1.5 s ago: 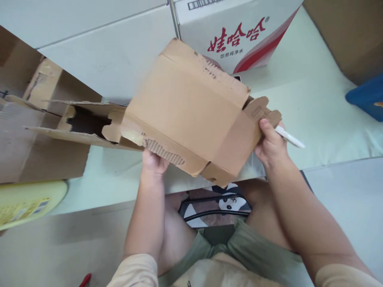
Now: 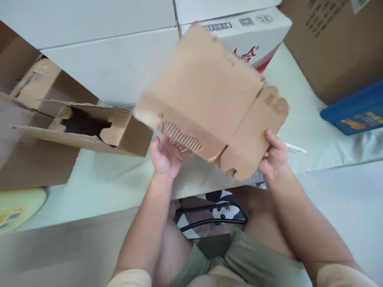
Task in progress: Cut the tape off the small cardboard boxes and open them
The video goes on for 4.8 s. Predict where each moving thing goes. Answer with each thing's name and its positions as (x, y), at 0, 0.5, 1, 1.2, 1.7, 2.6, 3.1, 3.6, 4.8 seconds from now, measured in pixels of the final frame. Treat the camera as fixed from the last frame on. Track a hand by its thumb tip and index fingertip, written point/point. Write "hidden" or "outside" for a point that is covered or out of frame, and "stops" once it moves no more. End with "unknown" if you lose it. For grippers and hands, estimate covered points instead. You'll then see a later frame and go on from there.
flattened brown cardboard box: (212, 104) (365, 47) (296, 82) stops
white utility knife: hidden hidden (319, 88) (257, 151) (232, 157) (229, 156) (229, 155) (237, 201) (234, 176)
narrow brown cardboard box: (96, 129) (96, 129) (96, 129) (96, 129) (96, 129) (96, 129) (111, 129) (184, 177) (173, 154)
left hand: (159, 132)/(174, 130) (167, 130)/(184, 137) (170, 131)/(185, 139) (176, 135)/(190, 143) (196, 152)/(195, 144) (194, 154)/(194, 145) (115, 145)/(107, 143) (206, 210)/(207, 218) (147, 189)/(137, 166)

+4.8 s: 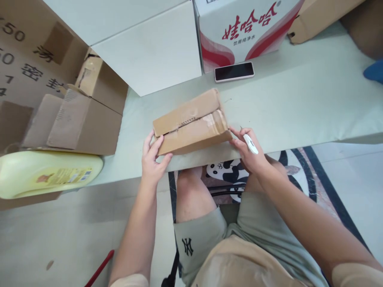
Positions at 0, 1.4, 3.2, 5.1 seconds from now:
white utility knife: (249, 143) hidden hidden (272, 205)
narrow brown cardboard box: (191, 124) (217, 142) (218, 140) (212, 137)
left hand: (171, 154)/(162, 137) (204, 111)/(203, 101) (200, 108)/(200, 101) (216, 175)/(199, 154)

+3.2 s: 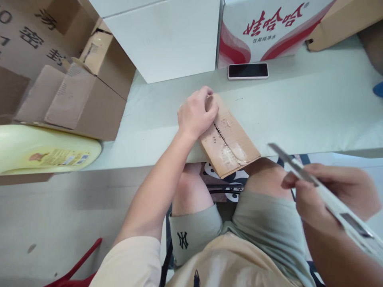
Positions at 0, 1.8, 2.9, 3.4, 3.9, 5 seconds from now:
white utility knife: hidden (285, 204) (258, 211) (262, 216) (274, 230) (293, 233)
left hand: (212, 102)/(212, 95) (223, 172)/(208, 148) (230, 168)/(214, 149) (229, 165)/(213, 149) (226, 166)/(210, 148) (209, 160)/(206, 171)

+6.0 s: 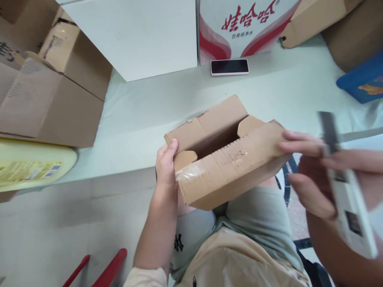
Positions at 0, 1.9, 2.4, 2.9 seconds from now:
white utility knife: (347, 195) (307, 163) (320, 168) (324, 164)
narrow brown cardboard box: (224, 155) (226, 202) (239, 211) (242, 203)
left hand: (177, 135)/(184, 141) (181, 169)/(192, 174) (209, 186)/(195, 158) (190, 201)/(197, 164)
right hand: (275, 172)/(293, 167) (281, 137)/(287, 142) (286, 143)/(289, 151) (292, 139)/(295, 145)

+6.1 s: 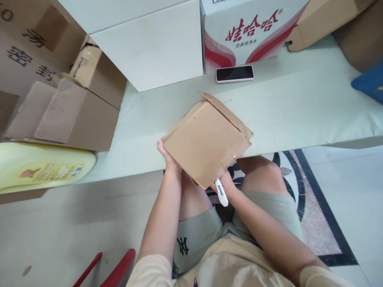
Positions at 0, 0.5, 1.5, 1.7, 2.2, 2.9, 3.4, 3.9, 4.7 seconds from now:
white utility knife: hidden (270, 180) (291, 149) (308, 160) outside (285, 113) (261, 131) stops
narrow brown cardboard box: (206, 140) (208, 142) (222, 153) (227, 161) (356, 40) outside stops
open brown cardboard box: (69, 118) (69, 118) (69, 118) (69, 118) (69, 118) (69, 118) (69, 118) (69, 118) (119, 107)
left hand: (157, 138)/(177, 133) (160, 139)/(175, 133) (176, 149)/(188, 137) (177, 149)/(188, 134) (180, 138)/(185, 133) (180, 138)/(184, 134) (182, 138)/(186, 133) (171, 127)/(173, 127) (115, 97)/(108, 91)

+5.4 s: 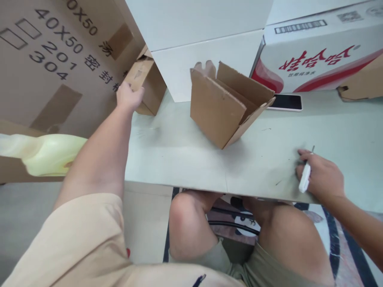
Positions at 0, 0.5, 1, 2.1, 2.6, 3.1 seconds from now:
white utility knife: (306, 175) (305, 175) (298, 168) (333, 178) (332, 193) (377, 185)
open brown cardboard box: (226, 105) (226, 105) (226, 105) (246, 129) (255, 139) (282, 154)
small taped cardboard box: (145, 86) (147, 83) (166, 124) stops
left hand: (145, 91)/(132, 86) (157, 95)/(140, 81) (171, 119)/(169, 114) (241, 150)/(233, 169) (283, 192)/(286, 210) (238, 143)/(235, 125)
right hand: (299, 165)/(297, 162) (298, 164)/(297, 162) (294, 161)/(291, 155) (313, 158)/(313, 153) (301, 163)/(301, 172) (330, 153)/(333, 150)

